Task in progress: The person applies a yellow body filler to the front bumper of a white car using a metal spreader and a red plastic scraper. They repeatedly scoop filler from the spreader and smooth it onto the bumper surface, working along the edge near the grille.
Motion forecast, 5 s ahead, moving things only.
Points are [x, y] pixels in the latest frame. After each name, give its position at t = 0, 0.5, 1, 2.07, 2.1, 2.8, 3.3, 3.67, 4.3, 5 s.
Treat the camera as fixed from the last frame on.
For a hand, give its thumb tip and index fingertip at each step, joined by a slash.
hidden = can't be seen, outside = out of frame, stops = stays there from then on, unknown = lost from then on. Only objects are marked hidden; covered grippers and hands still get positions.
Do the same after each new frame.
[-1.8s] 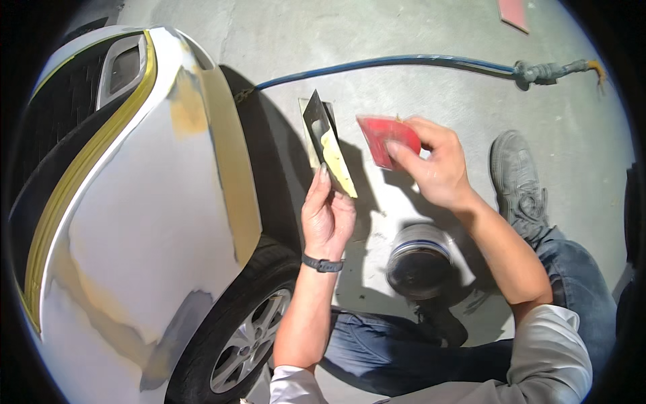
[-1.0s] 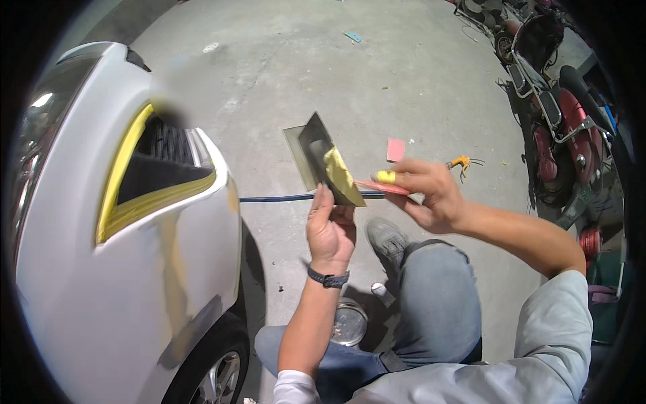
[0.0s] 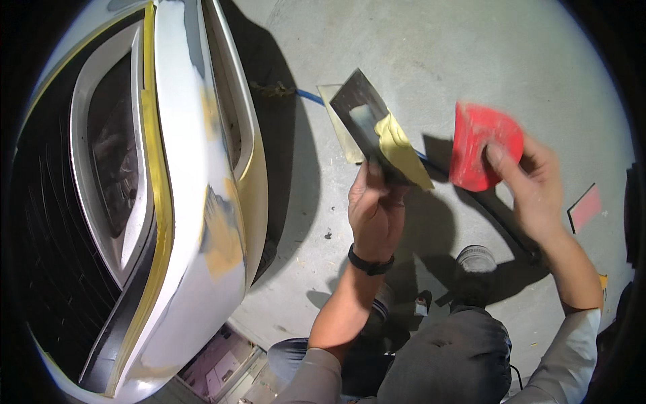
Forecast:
dark metal spreader with yellow filler: [378, 131] [386, 200] [389, 208] [389, 209] [388, 211] [381, 214] [390, 216] [397, 224] [368, 223] [391, 220]
red plastic scraper: [485, 147] [330, 99] [318, 136] [369, 120] [383, 121] [375, 140] [323, 163] [333, 179] [401, 161] [333, 166]
translucent beige scraper: [337, 123] [360, 188] [364, 200] [368, 199] [369, 203] hidden hidden hidden hidden hidden
left hand: [375, 176]/[382, 158] [378, 228]/[387, 210] [377, 230]/[387, 211] [378, 228]/[391, 214] [376, 225]/[390, 211] [369, 220]/[374, 201] [380, 228]/[387, 209] [384, 224]/[390, 206] [363, 226]/[369, 205] [380, 225]/[387, 210]
right hand: [492, 156]/[483, 143] [329, 97]/[331, 89] [318, 128]/[315, 121] [379, 101]/[357, 107] [394, 106]/[378, 109] [392, 133]/[395, 140] [326, 132]/[330, 152] [339, 153]/[348, 160] [408, 147]/[424, 157] [334, 152]/[340, 150]

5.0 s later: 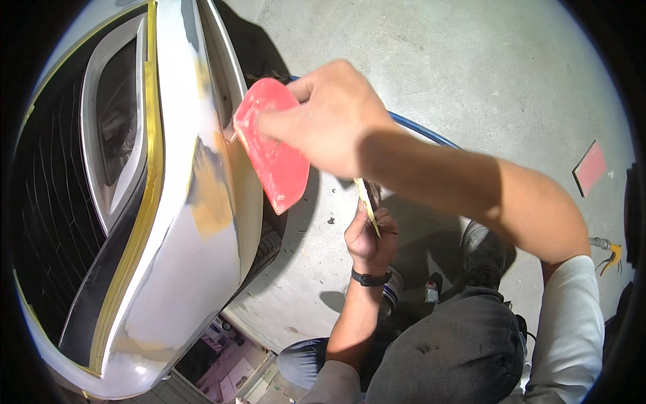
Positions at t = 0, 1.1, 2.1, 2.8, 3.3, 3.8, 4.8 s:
dark metal spreader with yellow filler: [368, 199] [381, 166] [380, 141] [373, 136] [367, 145] [380, 164] [392, 167]
red plastic scraper: [272, 142] [433, 168] [467, 208] [475, 195] [443, 221] [231, 48] [228, 79]
translucent beige scraper: hidden [348, 124] [329, 138] [328, 138] [325, 142] [346, 157] [357, 163]
left hand: [357, 205]/[364, 188] [366, 193]/[380, 168] [374, 179]/[385, 182] [365, 177]/[378, 170] [358, 180]/[372, 169] [370, 192]/[382, 180] [379, 186]/[386, 172]
right hand: [265, 128]/[282, 127] [433, 165]/[429, 135] [470, 212]/[463, 206] [482, 200]/[478, 186] [458, 224]/[450, 210] [239, 62]/[228, 48] [256, 76]/[230, 75]

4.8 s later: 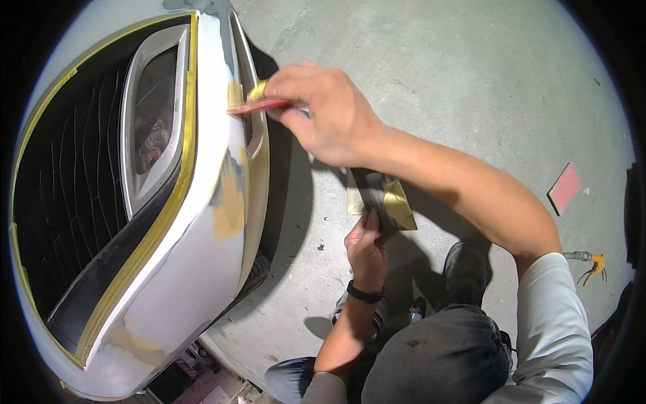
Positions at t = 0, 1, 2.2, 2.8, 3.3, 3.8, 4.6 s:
dark metal spreader with yellow filler: [385, 199] [384, 192] [375, 188] [393, 163] [387, 151] [367, 199] [375, 267]
red plastic scraper: [260, 105] [265, 51] [353, 66] [462, 150] [457, 210] [503, 242] [444, 321]
translucent beige scraper: [354, 194] [358, 184] [348, 175] [348, 144] [336, 141] [312, 184] [322, 249]
left hand: [373, 215]/[379, 203] [372, 217]/[380, 203] [361, 213]/[370, 198] [378, 193]/[388, 176] [378, 192]/[388, 178] [354, 243]/[369, 227] [356, 294]/[373, 286]
right hand: [285, 107]/[263, 102] [280, 53]/[266, 37] [361, 68]/[343, 47] [468, 168]/[455, 143] [463, 218]/[453, 198] [499, 296]/[497, 265] [429, 362]/[431, 350]

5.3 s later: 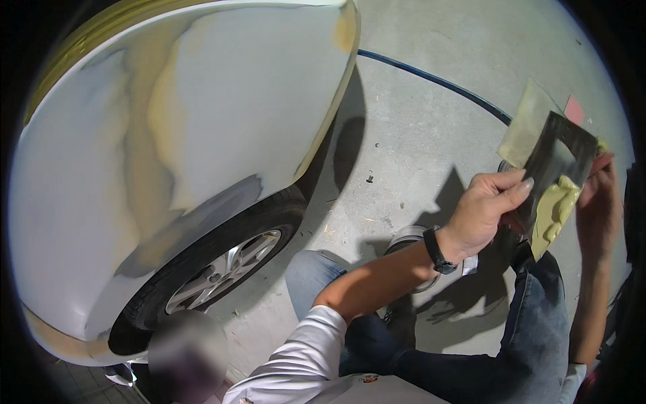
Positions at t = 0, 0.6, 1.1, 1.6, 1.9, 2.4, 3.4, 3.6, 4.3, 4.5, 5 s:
dark metal spreader with yellow filler: [553, 179] [425, 267] [358, 355] [400, 363] [284, 308] [311, 257] [213, 283] [206, 267] hidden hidden hidden
red plastic scraper: [602, 162] [473, 208] [382, 233] stops
translucent beige scraper: [526, 123] [383, 202] [309, 254] [380, 278] [453, 292] [347, 298] [298, 336] [260, 318] [209, 110] [189, 88] [184, 92]
left hand: [528, 181]/[541, 179] [382, 279]/[397, 286] [318, 346]/[332, 348] [349, 348]/[376, 339] [252, 310]/[264, 291] [275, 266]/[300, 234] [198, 308]/[195, 265] [201, 302]/[190, 259] [69, 341]/[65, 322] [76, 355]/[80, 338] [77, 361]/[78, 343]
right hand: [601, 177]/[593, 147] [427, 274]/[422, 265] [510, 240]/[433, 247] [458, 334]/[428, 315] [492, 284]/[490, 169] [347, 292]/[351, 254] [347, 358]/[289, 361] [301, 355]/[274, 351] [255, 128]/[205, 113] [229, 104]/[186, 93] [223, 104]/[187, 92]

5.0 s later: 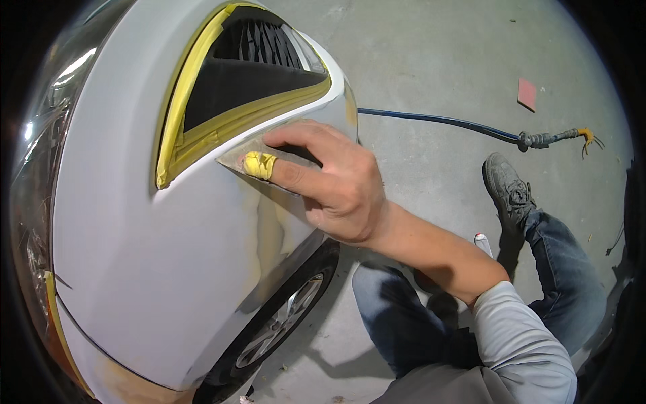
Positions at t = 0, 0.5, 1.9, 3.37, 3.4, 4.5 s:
translucent beige scraper: [252, 160] [244, 164] [264, 166] [283, 290] [277, 287] [290, 303]
right hand: [301, 174]/[262, 161] [303, 173]/[259, 164] [296, 175]/[274, 165] [287, 317]/[279, 312] [285, 318]/[278, 314] [302, 324]/[294, 317]

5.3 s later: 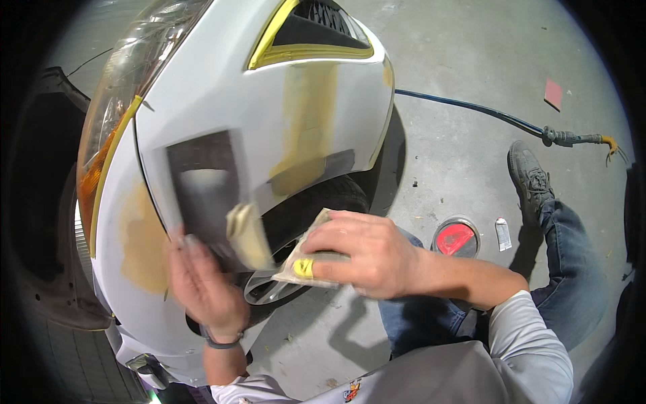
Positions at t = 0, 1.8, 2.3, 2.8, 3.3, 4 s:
dark metal spreader with yellow filler: [215, 202] [69, 314] [71, 313] [72, 319] stops
translucent beige scraper: [312, 250] [275, 148] [294, 218] [275, 74] [272, 163] [310, 91]
left hand: [191, 248]/[183, 226] [84, 290]/[79, 300] [83, 297]/[85, 302] [89, 297]/[85, 310] stops
right hand: [334, 272]/[310, 266] [302, 165]/[286, 149] [300, 234]/[287, 222] [322, 84]/[291, 69] [282, 182]/[270, 170] [339, 102]/[317, 87]

